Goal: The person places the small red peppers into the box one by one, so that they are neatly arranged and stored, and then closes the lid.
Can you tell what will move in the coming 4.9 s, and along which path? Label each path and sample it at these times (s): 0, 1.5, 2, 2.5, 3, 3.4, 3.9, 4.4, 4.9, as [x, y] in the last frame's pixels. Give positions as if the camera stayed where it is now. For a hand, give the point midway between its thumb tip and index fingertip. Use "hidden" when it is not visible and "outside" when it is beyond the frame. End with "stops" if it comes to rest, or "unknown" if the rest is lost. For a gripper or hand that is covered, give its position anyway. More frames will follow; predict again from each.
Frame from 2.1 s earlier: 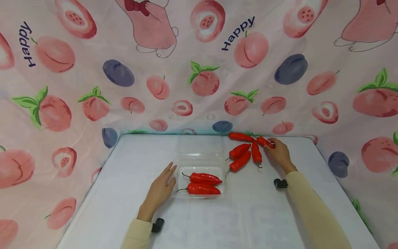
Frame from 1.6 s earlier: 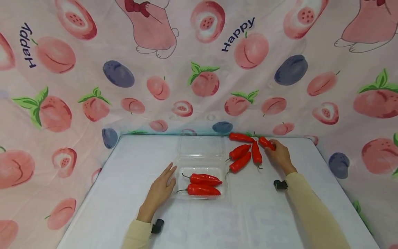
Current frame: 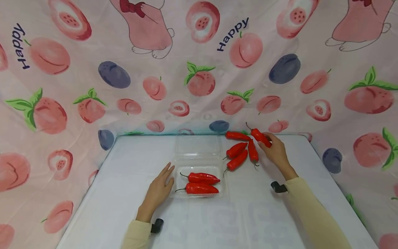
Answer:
small red pepper: [261, 138] [247, 142] [239, 146] [231, 149] [224, 154] [219, 159] [214, 161] [210, 162] [205, 164]
right hand: [262, 138] [247, 142] [240, 145] [231, 150] [225, 155] [220, 159] [215, 162] [211, 163] [207, 165]

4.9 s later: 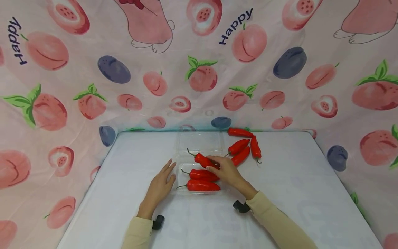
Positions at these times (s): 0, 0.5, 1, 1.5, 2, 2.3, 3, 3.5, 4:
right hand: [208, 163] [205, 166] [204, 164] [204, 165] [204, 165] [204, 165] [205, 164] [208, 161] [216, 155]

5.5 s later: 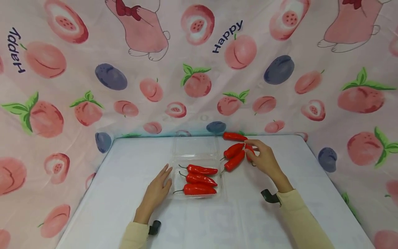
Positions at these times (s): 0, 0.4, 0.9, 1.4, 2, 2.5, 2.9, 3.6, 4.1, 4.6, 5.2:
small red pepper: [249, 150] [249, 150] [249, 150] [249, 150] [249, 152] [249, 153] [249, 153] [252, 157] [254, 159] [254, 157] [250, 153]
right hand: [247, 145] [251, 145] [253, 146] [254, 149] [252, 151] [250, 152] [249, 154] [252, 157] [253, 160] [253, 156] [249, 152]

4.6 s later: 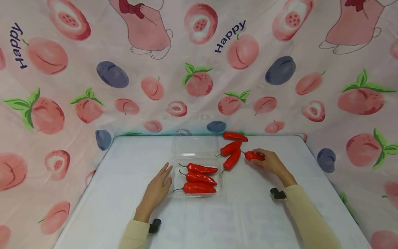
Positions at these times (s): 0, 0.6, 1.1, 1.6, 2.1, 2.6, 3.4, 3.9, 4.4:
small red pepper: [254, 156] [251, 152] [246, 151] [239, 152] [234, 154] [227, 155] [213, 157] [206, 157] [202, 159]
right hand: [253, 156] [249, 152] [242, 151] [237, 151] [232, 153] [224, 154] [211, 157] [204, 158] [200, 160]

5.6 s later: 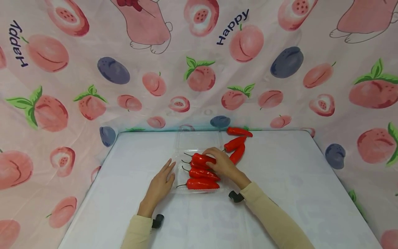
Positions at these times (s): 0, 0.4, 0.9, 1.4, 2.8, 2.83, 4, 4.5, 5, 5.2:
small red pepper: [238, 154] [238, 154] [238, 154] [238, 154] [238, 154] [238, 154] [233, 158] [233, 158] [235, 162] [236, 163]
right hand: [206, 159] [208, 157] [212, 155] [219, 154] [236, 152] [236, 152] [235, 158] [235, 159] [236, 162] [238, 163]

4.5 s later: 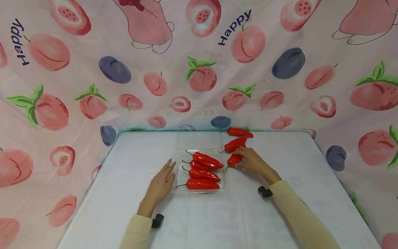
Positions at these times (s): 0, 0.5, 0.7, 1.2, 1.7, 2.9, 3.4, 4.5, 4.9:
small red pepper: [234, 159] [236, 163] [237, 164] [240, 166] [241, 167] [247, 162] [247, 162] [236, 163] [229, 163]
right hand: [235, 160] [237, 163] [239, 163] [241, 165] [243, 165] [247, 159] [248, 158] [233, 159] [226, 160]

